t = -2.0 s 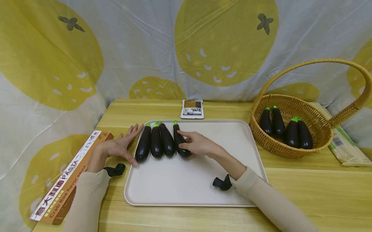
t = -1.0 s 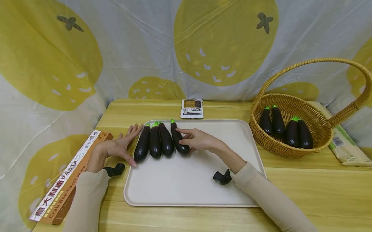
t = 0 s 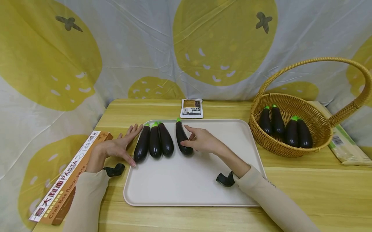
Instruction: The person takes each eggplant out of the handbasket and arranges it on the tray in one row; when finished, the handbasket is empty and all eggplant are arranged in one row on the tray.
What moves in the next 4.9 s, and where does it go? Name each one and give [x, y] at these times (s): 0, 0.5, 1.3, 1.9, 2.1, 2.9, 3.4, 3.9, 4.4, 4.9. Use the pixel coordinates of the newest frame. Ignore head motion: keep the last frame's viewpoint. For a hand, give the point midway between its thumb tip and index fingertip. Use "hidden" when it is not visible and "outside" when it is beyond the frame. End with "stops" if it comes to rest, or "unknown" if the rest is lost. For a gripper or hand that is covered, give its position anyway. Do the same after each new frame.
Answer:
right hand: [179, 134] [181, 133] [247, 120] [275, 110] [275, 112] [274, 113] [272, 115] [270, 116] [269, 115] [271, 112]

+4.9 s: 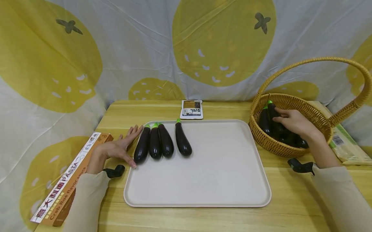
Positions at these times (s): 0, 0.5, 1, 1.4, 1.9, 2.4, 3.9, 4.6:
dark purple eggplant with green stem: [275, 118] [279, 122] [286, 133] [267, 136] [226, 131] [198, 137] [190, 140] [191, 140]
right hand: [271, 112] [276, 113] [278, 124] [259, 129] [218, 125] [190, 131] [184, 135] [199, 130]

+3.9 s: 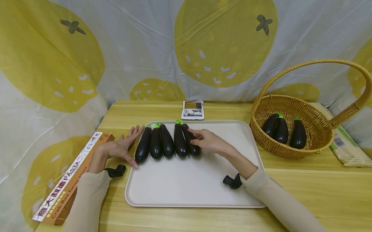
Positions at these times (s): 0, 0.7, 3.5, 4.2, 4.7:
dark purple eggplant with green stem: [298, 134] [298, 134] [296, 134] [293, 127] [289, 127]
right hand: [185, 135] [200, 130] [294, 125] [293, 117] [289, 116]

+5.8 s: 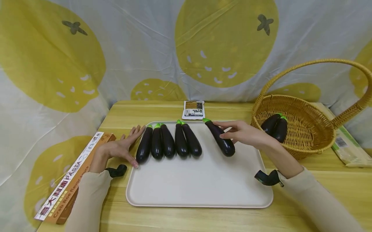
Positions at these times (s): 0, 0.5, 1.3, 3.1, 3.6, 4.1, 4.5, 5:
dark purple eggplant with green stem: [220, 139] [205, 140] stops
right hand: [213, 129] [198, 132] [196, 134] [230, 117] [270, 111] [283, 118] [282, 120] [280, 123]

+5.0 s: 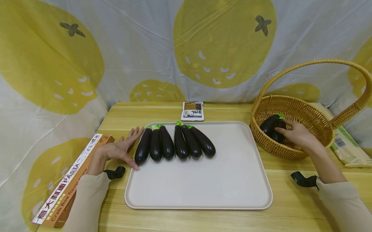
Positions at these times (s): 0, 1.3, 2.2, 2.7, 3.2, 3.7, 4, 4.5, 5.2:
dark purple eggplant with green stem: [279, 131] [281, 130] [284, 131] [260, 137] [228, 137] [217, 140] stops
right hand: [279, 123] [280, 121] [281, 121] [256, 128] [221, 130] [210, 134] [209, 136] [208, 134] [206, 135]

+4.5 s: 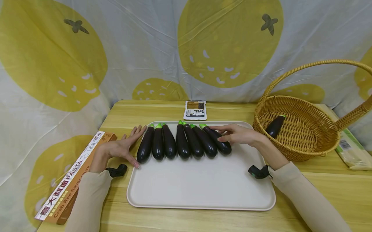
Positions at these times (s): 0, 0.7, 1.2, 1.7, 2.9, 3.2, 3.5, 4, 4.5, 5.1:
dark purple eggplant with green stem: [274, 126] [274, 126] [274, 126] [274, 126] [274, 126] [276, 127] [275, 127] [275, 127] [275, 126] [285, 124]
right hand: [210, 134] [209, 134] [213, 130] [236, 122] [279, 119] [277, 118] [276, 118] [274, 120] [276, 120] [282, 117]

